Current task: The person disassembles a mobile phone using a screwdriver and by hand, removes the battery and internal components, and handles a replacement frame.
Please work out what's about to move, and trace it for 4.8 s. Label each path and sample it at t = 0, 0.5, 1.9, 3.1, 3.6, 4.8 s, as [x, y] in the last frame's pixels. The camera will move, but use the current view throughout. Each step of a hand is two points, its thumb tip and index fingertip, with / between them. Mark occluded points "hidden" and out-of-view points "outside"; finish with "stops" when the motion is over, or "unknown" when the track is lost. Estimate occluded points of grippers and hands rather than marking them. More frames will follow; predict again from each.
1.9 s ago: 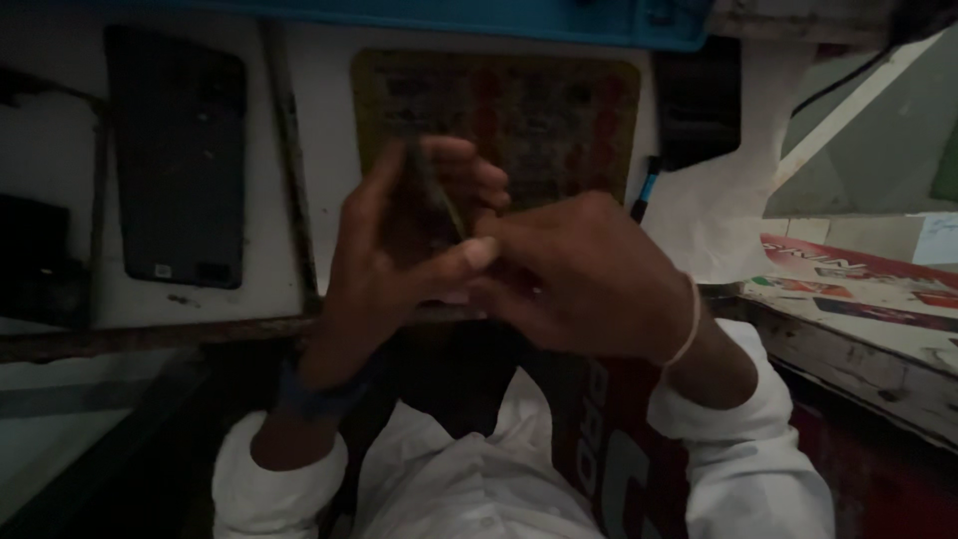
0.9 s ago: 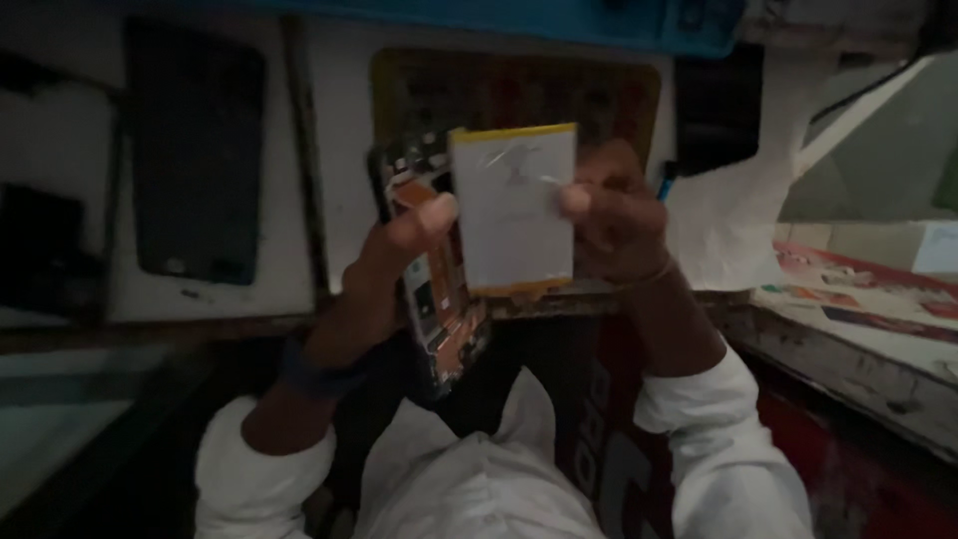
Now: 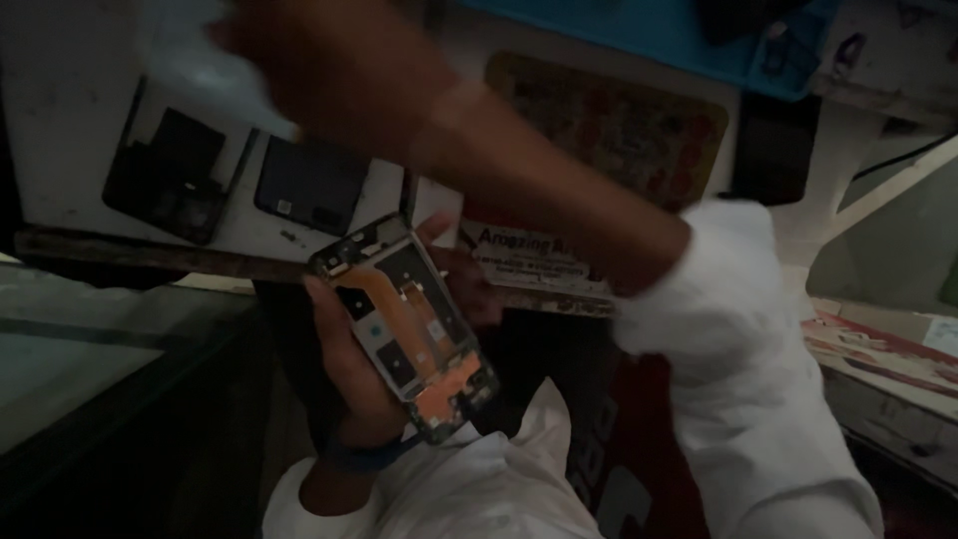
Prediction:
white phone battery with yellow edges: [207, 67] hidden [175, 59] stops
phone middle frame: [404, 326] [425, 302] [559, 270] [563, 281] [570, 278] [551, 232]
left hand: [302, 274]/[444, 220] [337, 252]/[430, 232] [513, 229]/[570, 242] [545, 248]/[578, 216] [549, 250]/[583, 217] [540, 240]/[547, 167]

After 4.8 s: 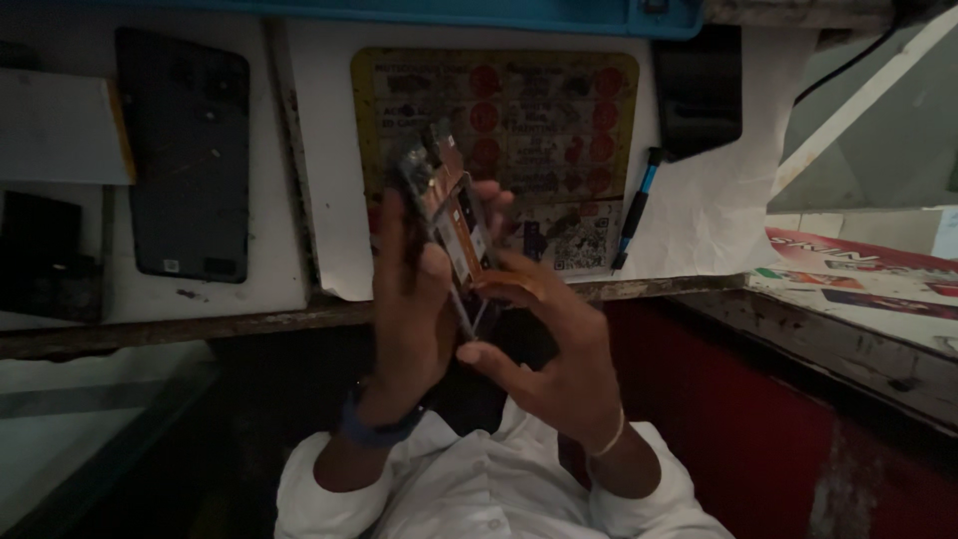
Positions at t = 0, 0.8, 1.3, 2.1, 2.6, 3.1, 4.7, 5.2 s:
phone middle frame: [454, 232] [510, 223] [541, 180] [532, 179] [527, 172] [510, 188] [512, 204] [469, 193]
phone display panel with flex cable: hidden [422, 241] [328, 267] hidden hidden hidden outside outside
left hand: [432, 247]/[438, 165] [379, 223]/[422, 193] [280, 255]/[313, 261] unknown
right hand: [459, 356]/[483, 280] [556, 323]/[541, 259] [581, 232]/[572, 200] [567, 237]/[560, 199] [579, 208]/[597, 164] [514, 241]/[555, 152] outside unknown

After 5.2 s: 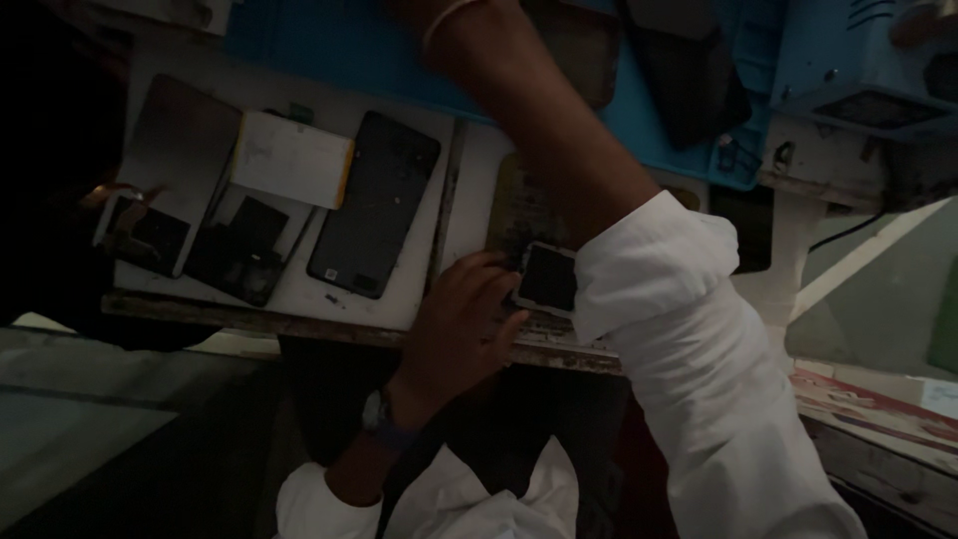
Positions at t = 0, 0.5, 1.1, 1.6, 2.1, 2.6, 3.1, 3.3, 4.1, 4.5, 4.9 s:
phone middle frame: [551, 280] [579, 294] [579, 294] [579, 294] [579, 294] [579, 294] [610, 291] [614, 289] [604, 264] stops
slim white plastic blade case: [456, 68] [503, 108] [591, 220] [598, 346] [599, 376] [686, 372] [681, 333] [676, 334] [657, 377] [592, 381] [585, 377]
left hand: [527, 317]/[516, 281] [499, 302]/[499, 282] [486, 277]/[482, 255] [562, 346]/[561, 326] [584, 371]/[582, 360] [585, 354]/[578, 338] [568, 307]/[572, 247] [571, 323]/[569, 252] [596, 376]/[597, 355] [601, 386]/[598, 348] [590, 377]/[602, 353]

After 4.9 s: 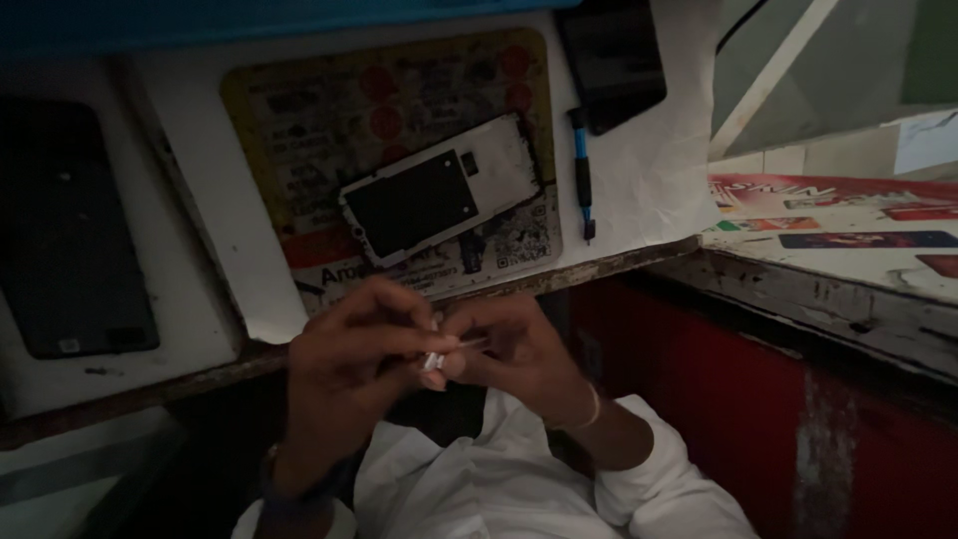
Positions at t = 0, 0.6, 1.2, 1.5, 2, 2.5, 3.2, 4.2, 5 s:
slim white plastic blade case: [452, 352] [423, 348] [411, 348] [419, 349] [412, 346] [471, 265] [342, 241] [351, 249] [384, 246]
left hand: [444, 365]/[444, 335] [424, 352]/[427, 324] [411, 357]/[411, 328] [417, 360]/[418, 326] [404, 350]/[414, 325] [410, 289]/[423, 257] [255, 311]/[258, 211] [298, 263]/[279, 219] [297, 268]/[299, 217]
right hand: [445, 361]/[434, 355] [432, 347]/[414, 359] [430, 352]/[401, 344] [430, 351]/[416, 370] [437, 358]/[395, 340] [497, 251]/[486, 258] [407, 239]/[386, 242] [537, 224]/[513, 208] [485, 256]/[486, 238]

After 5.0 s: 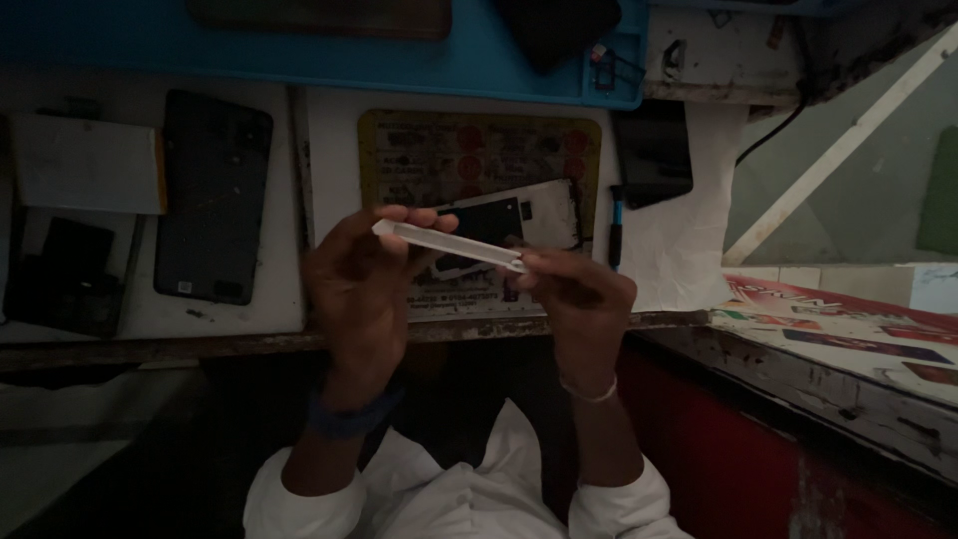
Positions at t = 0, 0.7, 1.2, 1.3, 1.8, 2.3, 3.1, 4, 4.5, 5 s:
slim white plastic blade case: [452, 246] [452, 256] [431, 270] [430, 271] [441, 280] [436, 256] [428, 256] [422, 249] [404, 249] [428, 263]
left hand: [394, 243]/[402, 210] [393, 261]/[394, 225] [382, 270]/[372, 228] [386, 267]/[378, 229] [394, 272]/[394, 248] [446, 268]/[446, 240] [434, 267]/[424, 238] [430, 255]/[422, 233] [415, 258]/[406, 233] [434, 273]/[423, 251]
right hand: [523, 274]/[527, 258] [522, 266]/[512, 262] [508, 295]/[503, 286] [508, 294]/[501, 287] [518, 291]/[509, 285] [500, 298]/[497, 292] [519, 289]/[516, 282] [497, 295]/[500, 278] [533, 280]/[526, 273] [517, 289]/[527, 287]

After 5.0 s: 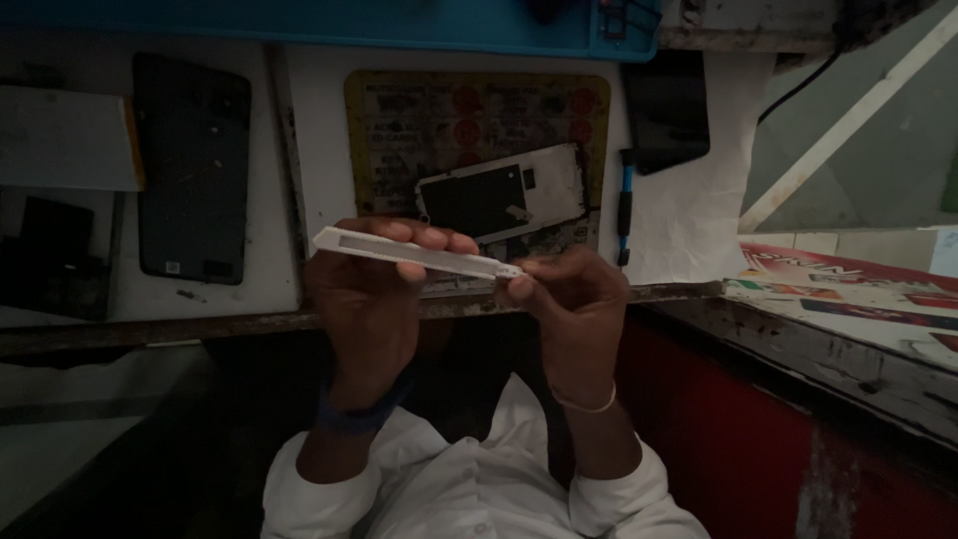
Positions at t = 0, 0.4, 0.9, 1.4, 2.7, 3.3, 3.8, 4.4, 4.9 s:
slim white plastic blade case: [416, 253] [419, 257] [427, 253] [435, 274] hidden hidden hidden hidden hidden
small metal blade: [515, 213] [515, 213] [515, 213] [515, 213] hidden [518, 233] hidden hidden hidden
left hand: [422, 266]/[409, 242] [426, 273]/[415, 237] [440, 265]/[431, 246] [438, 292]/[444, 265] [341, 292]/[321, 251] [435, 281]/[394, 188] [451, 282]/[422, 225] [410, 225]/[402, 226] [411, 230]/[403, 229]
right hand: [516, 278]/[526, 275] [506, 289]/[525, 283] [500, 300]/[518, 287] [521, 324]/[509, 301] [577, 102]/[576, 77] [534, 228]/[531, 219] [527, 239]/[516, 234] [609, 109]/[624, 76] [667, 96]/[699, 42]

